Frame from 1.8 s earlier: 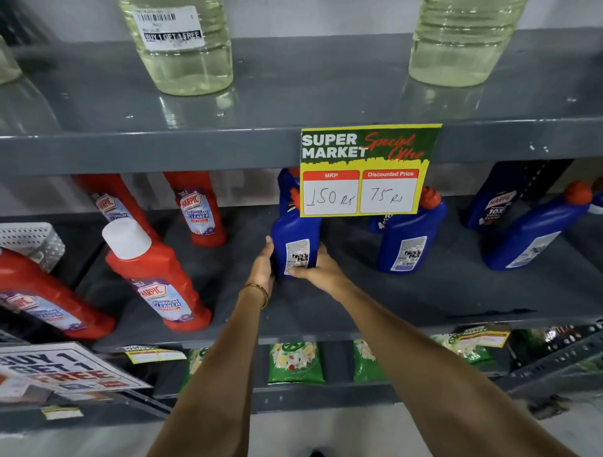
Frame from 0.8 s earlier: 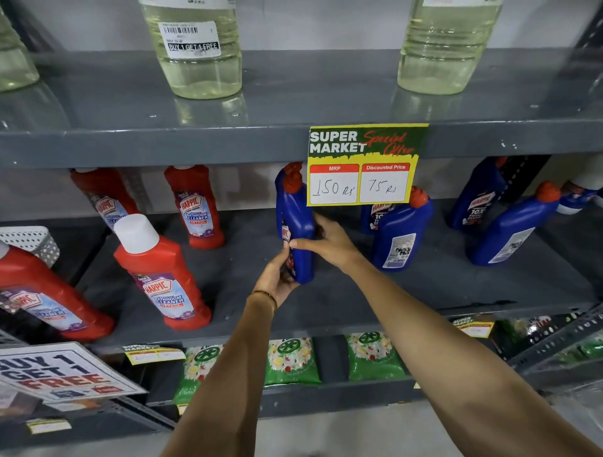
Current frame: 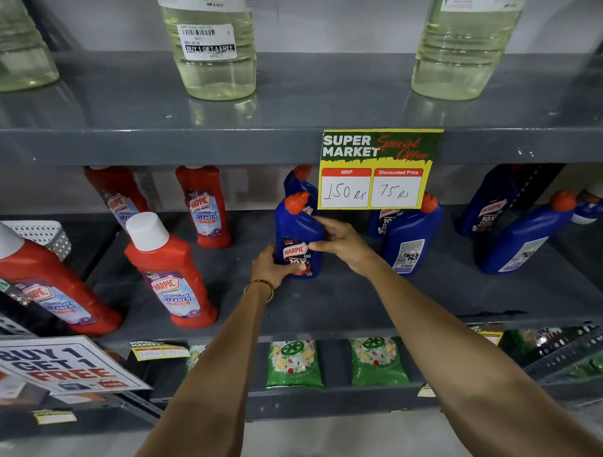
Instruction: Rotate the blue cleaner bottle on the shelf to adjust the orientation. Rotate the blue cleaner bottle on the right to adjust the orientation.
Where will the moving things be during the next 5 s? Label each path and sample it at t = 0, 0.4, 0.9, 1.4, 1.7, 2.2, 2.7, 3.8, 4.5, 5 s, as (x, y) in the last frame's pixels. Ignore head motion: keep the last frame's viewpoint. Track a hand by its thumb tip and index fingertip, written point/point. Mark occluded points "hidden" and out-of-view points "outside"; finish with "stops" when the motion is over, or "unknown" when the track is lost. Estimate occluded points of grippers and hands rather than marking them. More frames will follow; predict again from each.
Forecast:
left hand: (305, 267)/(287, 247) (306, 270)/(291, 256) (286, 246)/(295, 252) (290, 260)/(289, 267) (323, 274)/(318, 277) (386, 231)/(401, 238) (385, 229)/(393, 241) (414, 263)/(394, 245) (404, 261)/(376, 254) (467, 263)/(448, 263)
right hand: (308, 249)/(306, 219) (314, 252)/(316, 228) (324, 247)/(313, 255) (336, 248)/(332, 259) (400, 267)/(397, 272) (437, 229)/(414, 238) (431, 214)/(412, 214) (420, 240)/(412, 216) (428, 242)/(429, 221) (515, 257)/(513, 263)

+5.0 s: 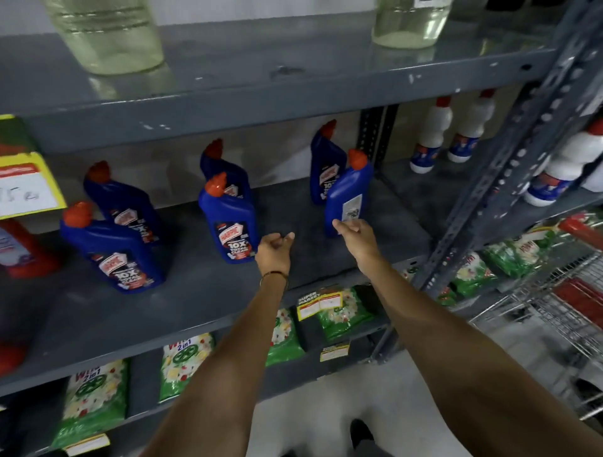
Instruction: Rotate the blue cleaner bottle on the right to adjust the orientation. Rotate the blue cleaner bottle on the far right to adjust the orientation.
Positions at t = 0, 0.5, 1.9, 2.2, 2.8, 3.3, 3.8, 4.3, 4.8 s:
blue Harpic cleaner bottle: (348, 196) (347, 197) (360, 181) (359, 186) (351, 196) (349, 199) (352, 204) (362, 217) (367, 220)
left hand: (292, 235)/(282, 239) (332, 198)/(333, 209) (355, 207)/(332, 198) (370, 210)/(349, 190) (354, 216)/(333, 208) (336, 217)/(333, 224) (329, 217)/(335, 224) (339, 234)/(339, 242) (345, 236)/(348, 241)
right hand: (334, 220)/(341, 225) (354, 196)/(349, 196) (352, 186)/(351, 179) (358, 190)/(353, 175) (358, 201)/(349, 176) (375, 238)/(358, 224) (378, 247)/(358, 225) (388, 261)/(371, 236) (390, 260)/(375, 240)

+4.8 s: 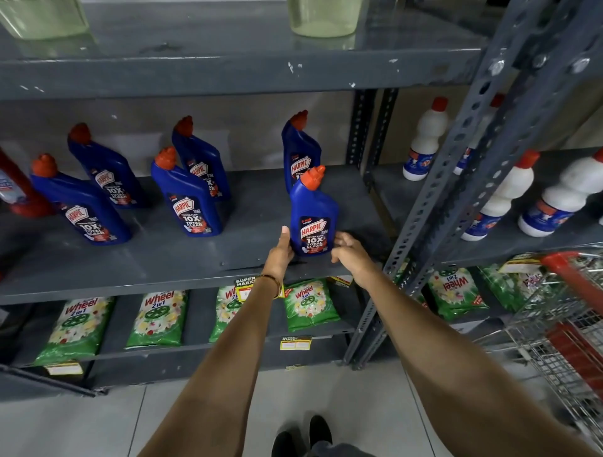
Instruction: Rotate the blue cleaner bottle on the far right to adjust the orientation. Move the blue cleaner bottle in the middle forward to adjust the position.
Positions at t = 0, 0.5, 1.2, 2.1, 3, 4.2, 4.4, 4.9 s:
blue Harpic cleaner bottle: (187, 196) (187, 196) (187, 196) (189, 197) (189, 226) stops
left hand: (288, 227)/(300, 235) (286, 227)/(296, 240) (155, 230)/(175, 238) (169, 201)/(191, 216) (164, 233)/(191, 247) (160, 234)/(186, 245) (138, 233)/(166, 252) (53, 234)/(91, 248)
right hand: (334, 260)/(328, 238) (330, 261)/(326, 242) (213, 235)/(237, 241) (200, 199)/(205, 205) (193, 227)/(208, 241) (206, 233)/(213, 241) (208, 243)/(218, 251) (132, 247)/(155, 256)

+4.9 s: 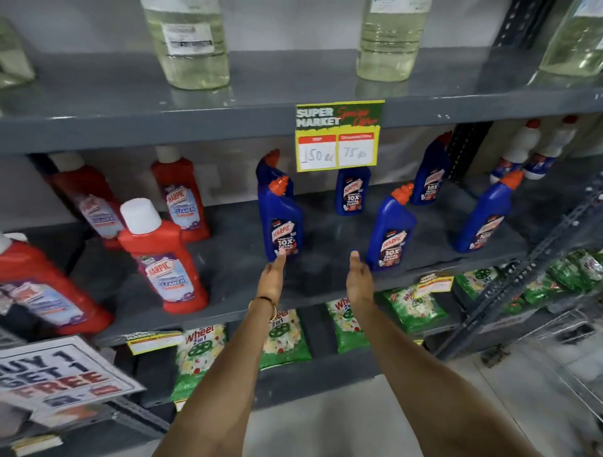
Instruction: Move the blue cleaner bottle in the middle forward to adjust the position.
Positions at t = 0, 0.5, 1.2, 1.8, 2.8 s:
blue Harpic cleaner bottle: (281, 222) (283, 220) (284, 234) (290, 250) (290, 251)
left hand: (289, 246)/(292, 260) (274, 232)/(264, 239) (282, 249)/(275, 249) (286, 268)/(278, 266) (288, 270)/(279, 270)
right hand: (355, 253)/(352, 262) (297, 222)/(299, 230) (295, 241)/(294, 241) (300, 260)/(300, 259) (301, 260)/(300, 259)

